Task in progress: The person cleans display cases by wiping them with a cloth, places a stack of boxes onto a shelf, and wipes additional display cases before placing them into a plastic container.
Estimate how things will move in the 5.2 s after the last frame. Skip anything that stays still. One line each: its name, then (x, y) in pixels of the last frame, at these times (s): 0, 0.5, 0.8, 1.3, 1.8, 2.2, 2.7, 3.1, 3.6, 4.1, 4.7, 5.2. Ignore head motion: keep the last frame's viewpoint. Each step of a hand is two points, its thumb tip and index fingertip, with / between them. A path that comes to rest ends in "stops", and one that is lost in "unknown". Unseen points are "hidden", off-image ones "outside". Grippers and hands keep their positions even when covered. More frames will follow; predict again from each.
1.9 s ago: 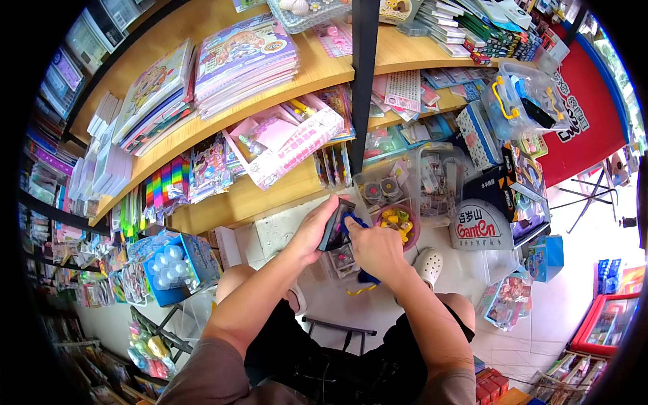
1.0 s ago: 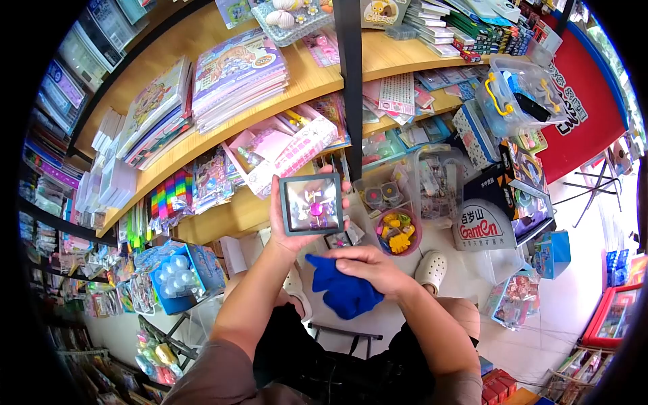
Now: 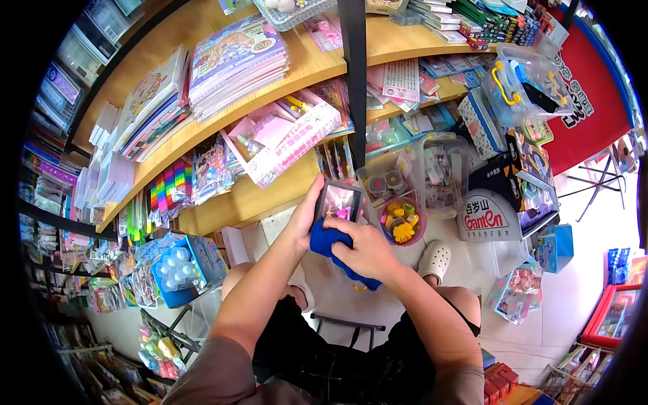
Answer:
black display case with pink and gold ornament: (338, 207) (325, 201) (340, 214) (341, 220) (338, 222) (301, 188) (317, 91) (324, 70) (320, 58) stops
blue cleaning cloth: (339, 251) (387, 223) (359, 209) (379, 232) (360, 211) (380, 239) (375, 233) (377, 236) (377, 240) (381, 240) (443, 222) (446, 226)
left hand: (318, 174)/(355, 183) (303, 167)/(343, 179) (320, 176)/(351, 194) (326, 186)/(354, 198) (325, 189)/(353, 197) (272, 171)/(320, 161) (291, 81)/(324, 78) (290, 55)/(327, 60) (318, 80)/(336, 83) (334, 80)/(344, 80) (350, 248)/(345, 242) (341, 231)/(338, 221)
right hand: (336, 247)/(327, 225) (390, 204)/(393, 198) (355, 205)/(360, 197) (377, 209)/(384, 201) (362, 198)/(368, 192) (370, 218)/(378, 210) (370, 215)/(377, 208) (373, 219)/(381, 212) (370, 223)/(378, 216) (375, 222)/(383, 214) (445, 210)/(459, 199) (447, 223)/(458, 211)

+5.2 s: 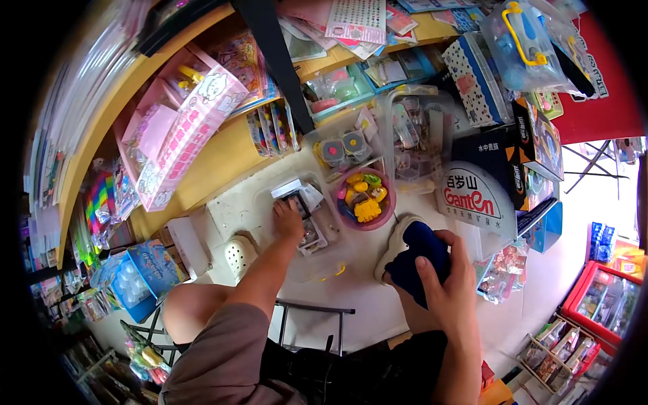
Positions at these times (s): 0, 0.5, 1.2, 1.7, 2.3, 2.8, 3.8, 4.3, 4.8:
blue cleaning cloth: (418, 260) (425, 241) (391, 253) (311, 294) (325, 285) (340, 295) (382, 281) (374, 287) (304, 314)
black display case with pink spider ornament: (295, 207) (315, 213) (266, 241) (266, 233) (301, 234) (316, 244) (385, 221) (390, 220) (279, 261)
left hand: (293, 211)/(287, 200) (322, 234)/(295, 203) (288, 278)/(249, 213) (238, 247)/(276, 221) (247, 226)/(243, 196) (274, 211)/(274, 212) (334, 275)/(326, 274) (331, 286)/(340, 267) (201, 223)/(309, 214)
right hand: (420, 258)/(439, 234) (416, 244)/(457, 217) (433, 220)/(429, 205) (282, 261)/(292, 242) (321, 256)/(324, 245) (334, 265)/(342, 261) (396, 246)/(404, 245) (400, 250)/(401, 237) (301, 281)/(298, 267)

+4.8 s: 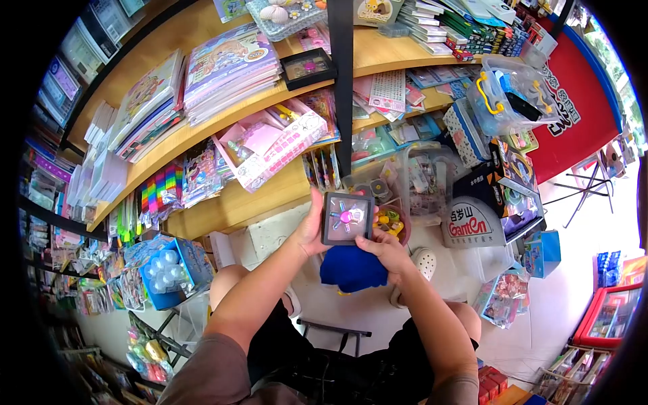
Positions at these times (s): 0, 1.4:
blue cleaning cloth: (353, 267) (351, 205)
black display case with pink spider ornament: (347, 218) (348, 238)
left hand: (310, 184)/(366, 195) (358, 271)/(349, 211)
right hand: (357, 236)/(352, 234) (355, 198)/(365, 198)

